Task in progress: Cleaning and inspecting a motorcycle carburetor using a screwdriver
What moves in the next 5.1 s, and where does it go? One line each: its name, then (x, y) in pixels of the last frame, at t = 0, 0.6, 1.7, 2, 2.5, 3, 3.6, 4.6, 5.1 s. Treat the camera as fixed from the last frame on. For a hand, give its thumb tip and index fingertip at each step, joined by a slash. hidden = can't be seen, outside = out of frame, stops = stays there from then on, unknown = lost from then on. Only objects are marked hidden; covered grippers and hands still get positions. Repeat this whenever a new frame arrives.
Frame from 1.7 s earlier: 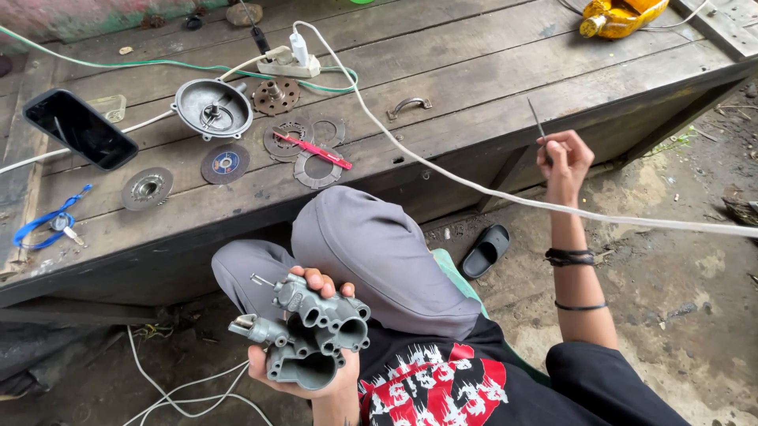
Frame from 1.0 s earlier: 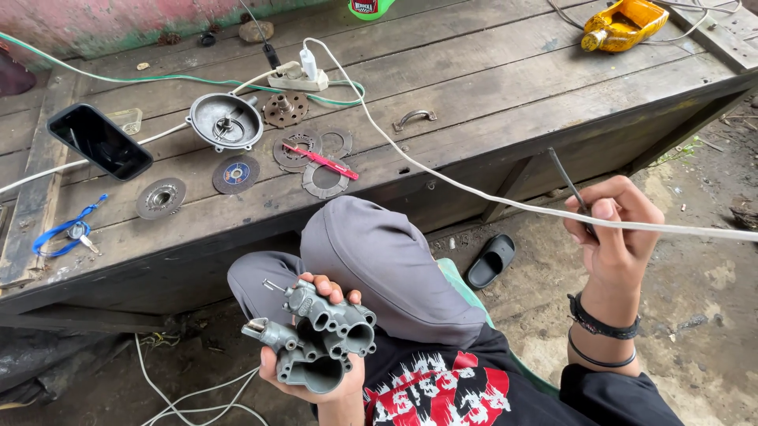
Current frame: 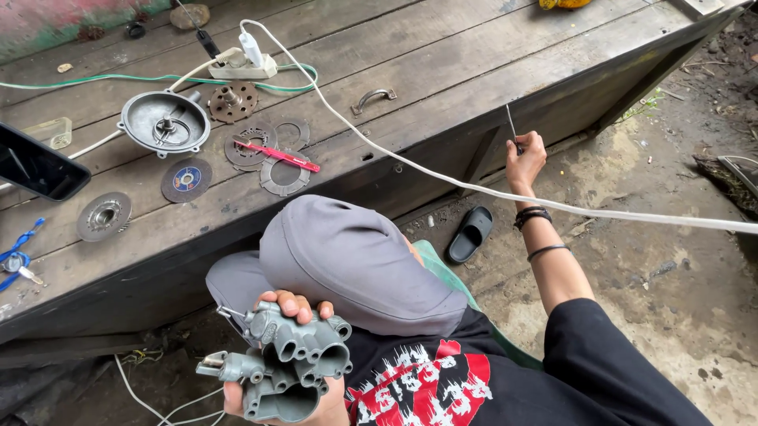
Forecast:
grey metal carburetor: (280, 359) (276, 357) (279, 360) (281, 361) (281, 361) (282, 358) (281, 359) (299, 364) (310, 365)
screwdriver with blue-black handle: (518, 143) (510, 142) (510, 140) (522, 122) (507, 139) (503, 143) (503, 161) (543, 290) (450, 378)
left hand: (225, 385)/(268, 304) (221, 381)/(263, 302) (223, 382)/(269, 307) (225, 381)/(271, 306) (228, 378)/(271, 309) (226, 378)/(269, 299) (228, 375)/(272, 304) (243, 388)/(284, 305) (264, 392)/(291, 305)
right hand: (510, 141)/(519, 143) (504, 137)/(511, 139) (509, 135)/(504, 138) (524, 115)/(516, 120) (506, 135)/(506, 139) (500, 138)/(501, 144) (500, 156)/(499, 161) (591, 304)/(559, 271) (445, 384)/(447, 372)

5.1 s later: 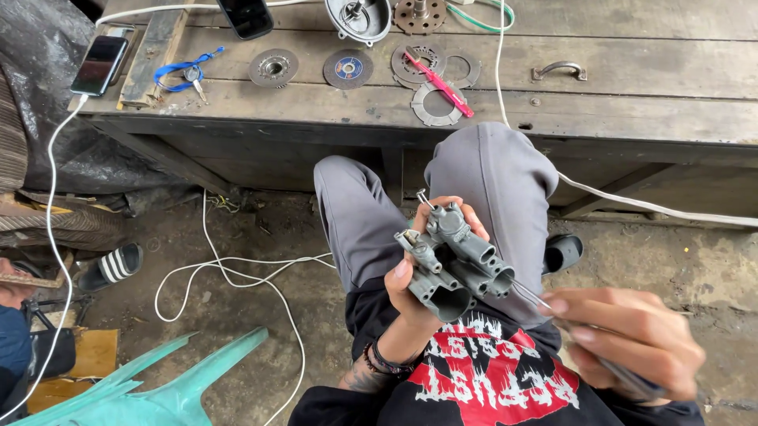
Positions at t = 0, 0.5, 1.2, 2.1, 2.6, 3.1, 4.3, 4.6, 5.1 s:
grey metal carburetor: (454, 263) (451, 261) (454, 263) (454, 262) (461, 263) (470, 266) (472, 269) (480, 275) (472, 270)
screwdriver with blue-black handle: (586, 343) (601, 355) (607, 350) (617, 349) (660, 376) (582, 337) (595, 316) (619, 323) (571, 310)
left hand: (410, 261)/(455, 206) (406, 259)/(453, 204) (411, 261)/(457, 209) (413, 261)/(457, 205) (416, 268)/(462, 207) (436, 275)/(472, 214) (436, 272)/(478, 218) (447, 279)/(487, 225) (442, 274)/(481, 219)
right hand: (574, 346)/(588, 336) (602, 380)/(606, 358) (639, 393)/(648, 377) (639, 381)/(647, 363) (622, 333)/(640, 357) (573, 363)/(592, 340) (578, 324)/(558, 301) (653, 362)/(589, 319) (576, 329)/(539, 304)

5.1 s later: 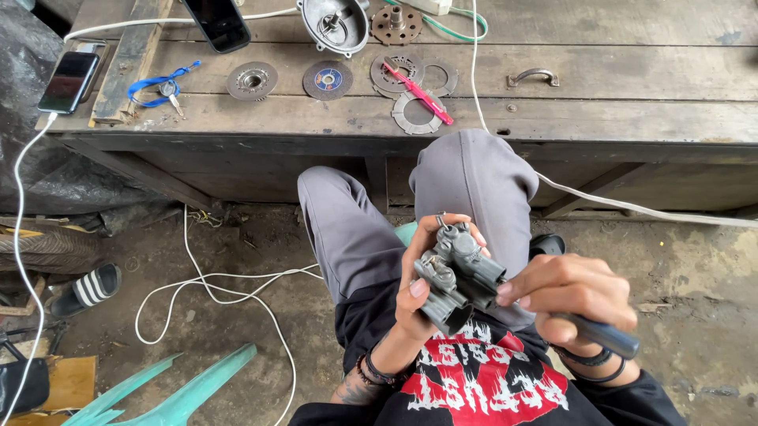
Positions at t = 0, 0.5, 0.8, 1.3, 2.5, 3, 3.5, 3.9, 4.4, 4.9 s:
screwdriver with blue-black handle: (553, 311) (588, 330) (556, 328) (612, 349) (626, 362) (570, 315) (587, 318) (578, 310) (556, 324) (591, 317)
left hand: (427, 281)/(463, 225) (441, 290)/(472, 231) (428, 284)/(452, 230) (441, 286)/(479, 228) (436, 286)/(473, 231) (435, 284)/(469, 228) (433, 280)/(474, 225) (434, 276)/(477, 221) (431, 273)/(473, 220) (436, 278)/(477, 222)
right hand: (558, 330)/(523, 306) (618, 359)/(556, 324) (557, 348)/(524, 318) (677, 399)/(588, 345) (698, 424)/(608, 361) (602, 336)/(546, 314) (631, 332)/(569, 309) (610, 322)/(558, 305) (552, 346)/(525, 311) (639, 368)/(583, 302)

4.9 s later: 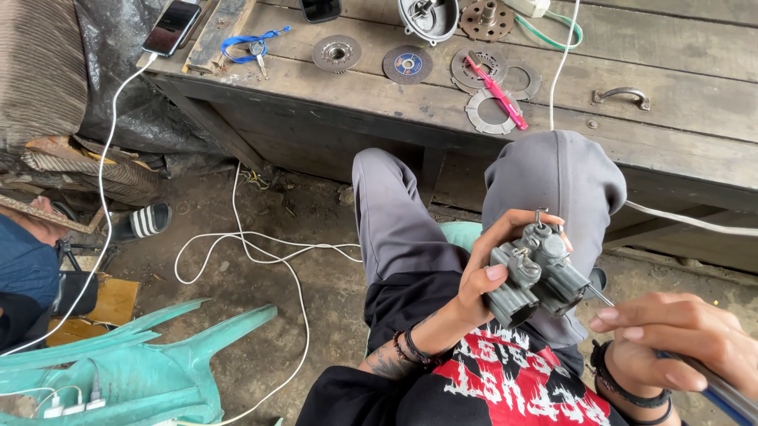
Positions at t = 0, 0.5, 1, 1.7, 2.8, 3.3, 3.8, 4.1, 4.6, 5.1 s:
grey metal carburetor: (534, 272) (533, 268) (528, 267) (523, 267) (529, 258) (533, 253) (539, 251) (540, 256) (532, 257) (532, 262)
screwdriver with blue-black handle: (654, 346) (654, 349) (632, 337) (641, 304) (671, 316) (664, 277) (648, 274) (639, 272) (636, 289) (627, 304)
left hand: (505, 269)/(553, 225) (502, 264)/(551, 220) (497, 261)/(548, 219) (488, 259)/(538, 216) (497, 254)/(544, 208) (500, 245)/(544, 201) (510, 244)/(546, 199) (509, 252)/(550, 205) (502, 251)/(544, 207) (507, 258)/(545, 210)
right hand: (704, 406)/(643, 331) (710, 410)/(646, 352) (625, 352)/(630, 323) (667, 326)/(647, 286) (674, 338)/(667, 300) (696, 299)/(662, 261) unknown

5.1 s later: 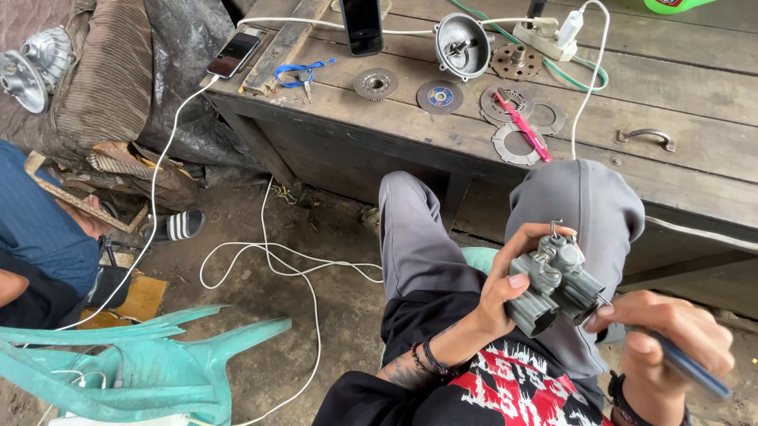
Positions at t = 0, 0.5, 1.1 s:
screwdriver with blue-black handle: (646, 331) (671, 332) (696, 346)
left hand: (527, 278)/(566, 236) (513, 268)/(553, 235) (525, 289)/(562, 246)
right hand: (639, 335)/(610, 319) (686, 371)/(659, 311) (721, 334)/(669, 341)

